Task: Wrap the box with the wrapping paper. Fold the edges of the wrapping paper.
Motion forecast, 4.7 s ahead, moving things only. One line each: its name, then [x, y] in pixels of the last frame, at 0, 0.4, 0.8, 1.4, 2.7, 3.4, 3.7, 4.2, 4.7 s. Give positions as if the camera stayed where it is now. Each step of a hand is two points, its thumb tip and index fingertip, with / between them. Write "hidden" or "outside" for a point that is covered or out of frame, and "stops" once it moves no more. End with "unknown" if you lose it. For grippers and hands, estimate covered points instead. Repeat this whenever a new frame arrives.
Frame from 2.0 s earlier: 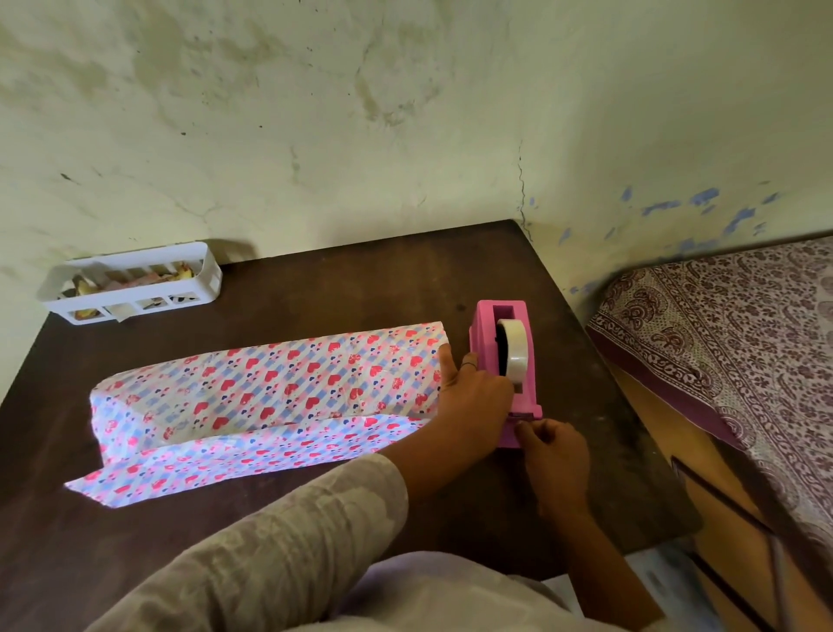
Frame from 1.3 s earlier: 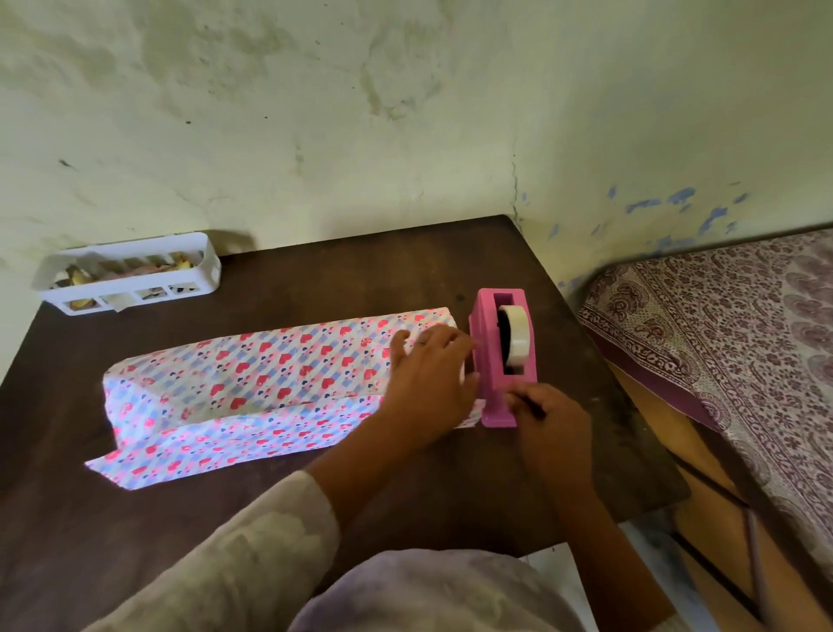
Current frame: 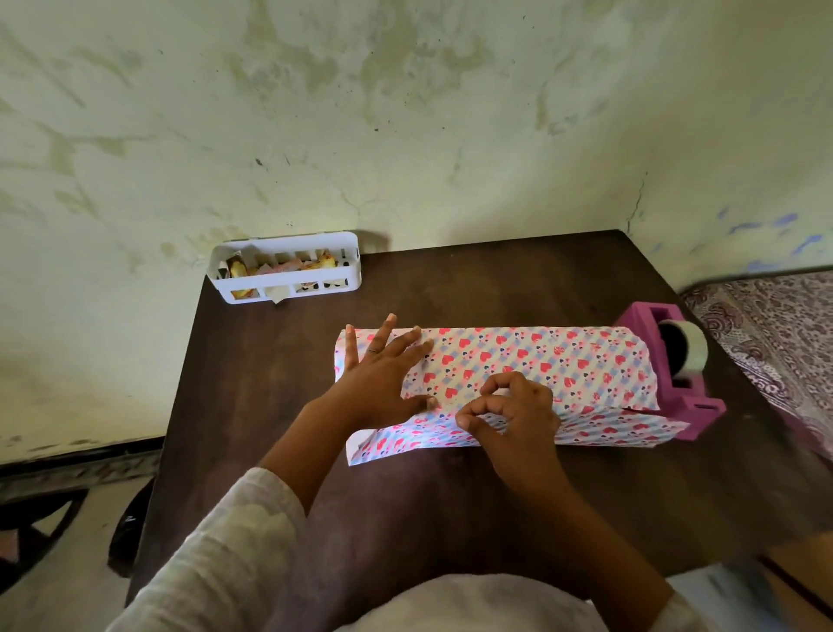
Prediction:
box in heart-patterned wrapping paper: [501, 371] [499, 368] [486, 380] [491, 387] [472, 402] [474, 406] [481, 405] [462, 404] [566, 275]
left hand: [437, 395]/[434, 333] [436, 396]/[434, 335] [438, 398]/[434, 336] [427, 398]/[426, 333] [329, 412]/[331, 428] [330, 394]/[301, 380] [493, 425]/[473, 333] [545, 443]/[555, 340] [580, 349]/[523, 210]
right hand: [458, 404]/[462, 401] [453, 393]/[464, 389] [449, 388]/[491, 346] [484, 428]/[492, 320] [485, 445]/[470, 342] [482, 446]/[468, 347] [509, 456]/[504, 346] [581, 414]/[601, 341] [744, 269]/[729, 228]

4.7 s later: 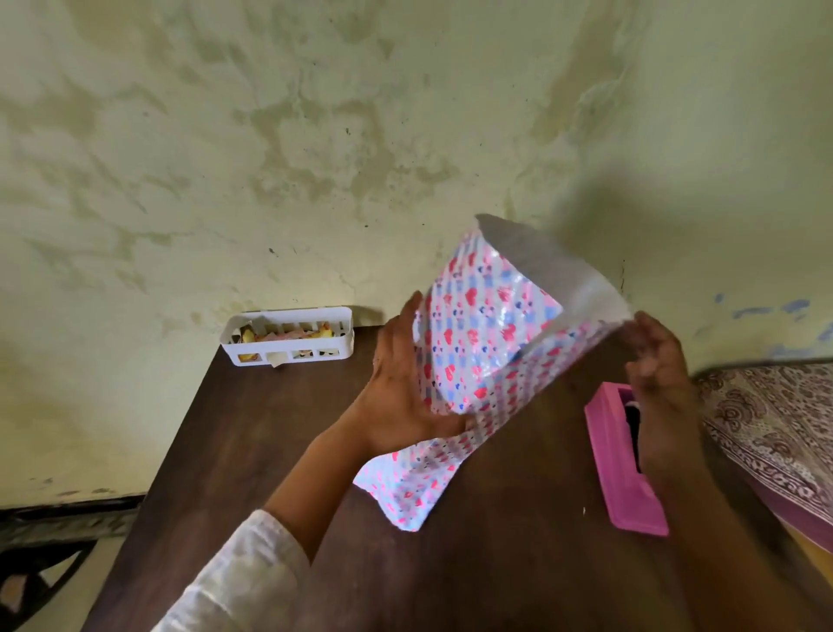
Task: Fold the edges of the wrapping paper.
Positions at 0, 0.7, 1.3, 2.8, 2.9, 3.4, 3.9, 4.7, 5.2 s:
box in heart-patterned wrapping paper: [484, 352] [416, 358] [408, 364] [423, 398] [426, 400] [417, 400] [432, 402] [454, 408] [444, 405]
pink tape dispenser: [622, 456] [622, 456] [622, 456] [622, 456] [622, 456] [622, 456] [622, 456] [605, 443] [526, 427]
left hand: [480, 418]/[428, 297] [377, 397]/[339, 355] [385, 380]/[333, 350] [449, 451]/[423, 372] [451, 458]/[423, 376] [458, 465]/[422, 383] [468, 457]/[429, 380] [493, 458]/[446, 384] [489, 455]/[439, 384]
right hand: [618, 353]/[624, 316] [435, 420]/[456, 341] [418, 370]/[433, 352] [456, 392]/[465, 379] [456, 398]/[464, 385] [443, 410]/[452, 389] [522, 449]/[544, 401] [597, 479]/[639, 467] [537, 436]/[543, 450]

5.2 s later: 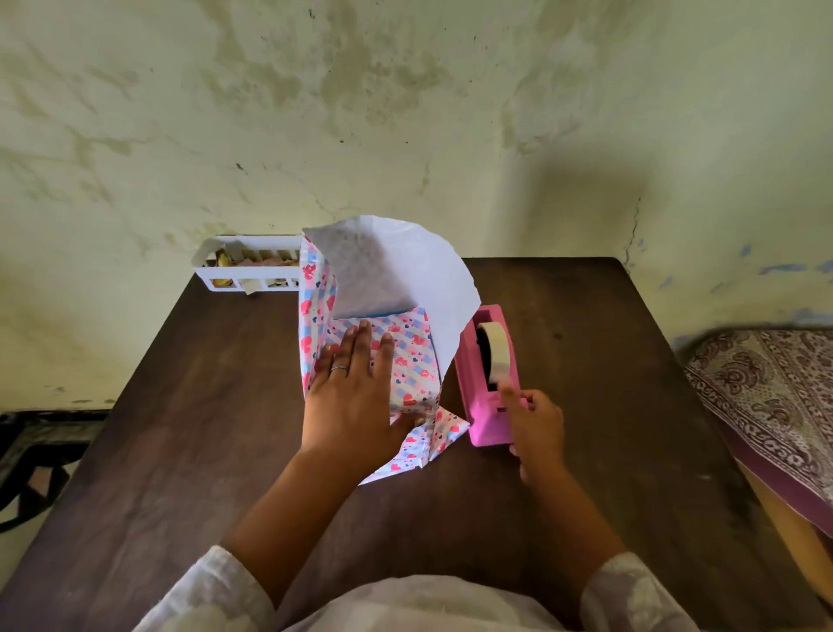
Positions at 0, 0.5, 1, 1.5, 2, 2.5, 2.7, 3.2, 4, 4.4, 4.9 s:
box in heart-patterned wrapping paper: [388, 341] [386, 339] [386, 339] [386, 339] [384, 337] [384, 339] [383, 340] [382, 334] [374, 335] [369, 337] [366, 334]
pink tape dispenser: [489, 373] [484, 390] stops
strip of clear tape: hidden hidden hidden hidden hidden [525, 408] [511, 348] [357, 291] hidden hidden hidden
left hand: [431, 398]/[386, 318] [431, 398]/[385, 319] [432, 398]/[385, 319] [431, 399]/[384, 322] [430, 398]/[384, 322] [430, 399]/[382, 325] [427, 398]/[383, 322] [434, 425]/[380, 370] [409, 422]/[380, 333] [403, 423]/[378, 334] [416, 421]/[389, 343]
right hand: [500, 383]/[507, 397] [506, 388]/[505, 391] [501, 408]/[508, 409] [497, 418]/[498, 421] [498, 422]/[496, 427] [530, 399]/[526, 391] [516, 343]/[515, 317] [361, 283]/[343, 287] [356, 308]/[358, 298] [363, 301]/[368, 298] [381, 269]/[367, 249]

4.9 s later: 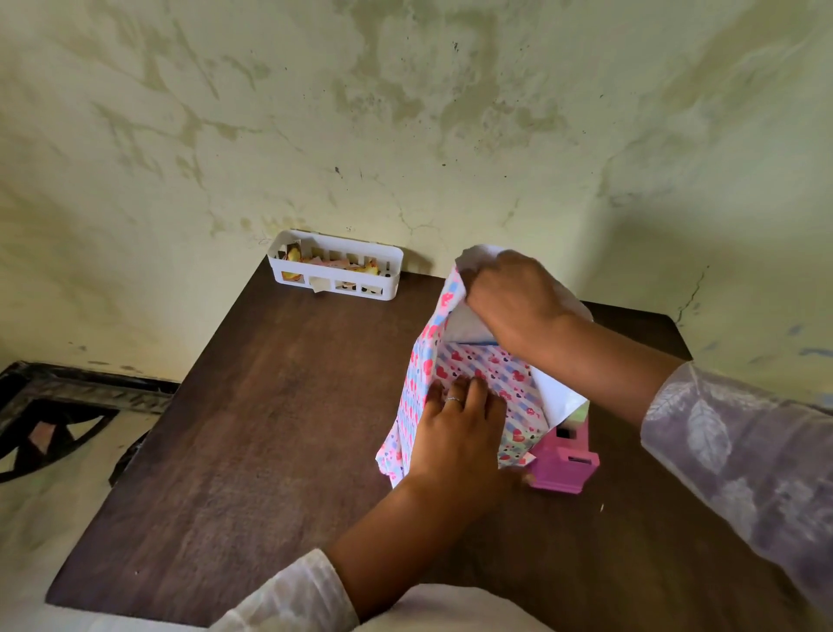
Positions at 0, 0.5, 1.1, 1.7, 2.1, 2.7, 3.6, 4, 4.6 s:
box in heart-patterned wrapping paper: [479, 365] [495, 364] [495, 360] [488, 369] [483, 375] [477, 386] [495, 397] [487, 401] [480, 406]
left hand: [526, 460]/[500, 377] [511, 384]/[494, 340] [515, 414]/[503, 367] [473, 517]/[473, 447] [476, 478]/[472, 439] [475, 474]/[473, 424] [491, 430]/[455, 376] [455, 398]/[413, 305] [401, 357]/[422, 352]
right hand: [503, 304]/[489, 282] [539, 263]/[531, 261] [508, 281]/[504, 247] [482, 254]/[474, 243] [484, 279]/[491, 302] [493, 400]/[503, 411] [486, 453]/[502, 427] [492, 445]/[494, 432] [468, 477]/[487, 436]

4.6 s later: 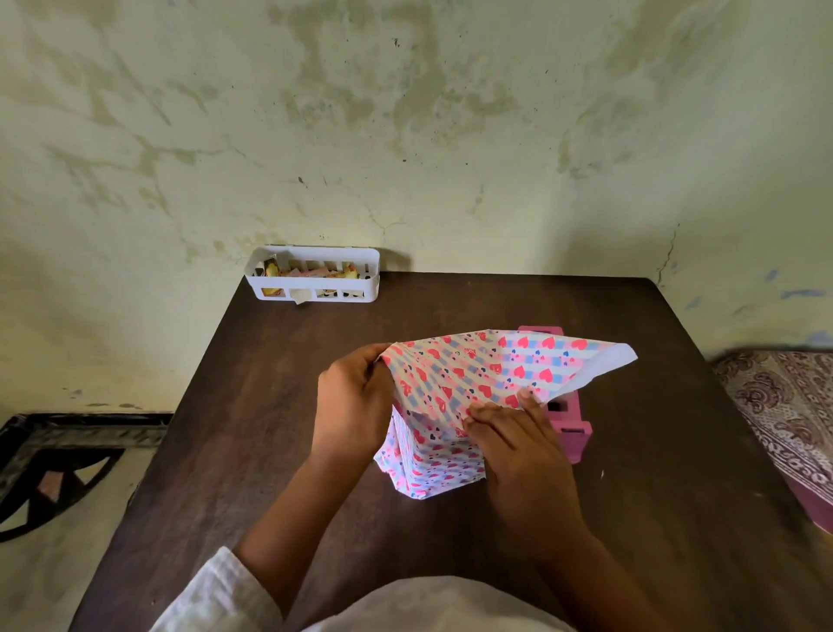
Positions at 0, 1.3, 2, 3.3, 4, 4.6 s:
left hand: [378, 354]/[399, 347] [474, 439]/[479, 370] [458, 422]/[466, 393] [475, 431]/[470, 418] [470, 423]/[467, 407] [466, 422]/[466, 409]
right hand: [460, 461]/[474, 419] [507, 457]/[494, 403] [488, 428]/[491, 405] [575, 414]/[573, 413] [584, 440]/[583, 435] [574, 446]/[571, 459]

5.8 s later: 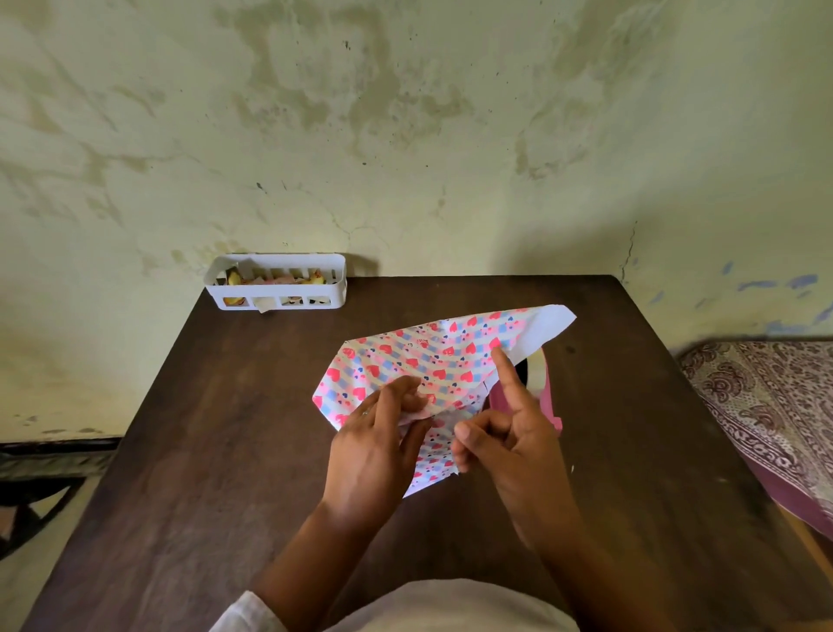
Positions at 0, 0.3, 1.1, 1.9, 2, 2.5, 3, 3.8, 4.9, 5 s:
box in heart-patterned wrapping paper: [423, 378] [425, 379] [424, 377] [431, 379] [435, 380] [427, 378] [426, 377] [427, 392] [417, 446] [422, 446]
strip of clear tape: [449, 420] [436, 414] [470, 415] [427, 415] hidden hidden hidden hidden hidden hidden
left hand: [432, 422]/[416, 382] [434, 424]/[410, 376] [431, 420]/[415, 374] [436, 422]/[418, 373] [434, 421]/[424, 380] [420, 431]/[427, 406] [433, 435]/[424, 410] [397, 408]/[340, 340] [366, 348]/[388, 354] [363, 348]/[388, 350]
right hand: [455, 418]/[496, 347] [442, 409]/[495, 343] [467, 416]/[490, 379] [427, 399]/[475, 375] [427, 397]/[476, 371] [440, 417]/[464, 411] [436, 429]/[466, 420] [432, 431]/[454, 371] [418, 388]/[433, 330] [420, 380]/[436, 332]

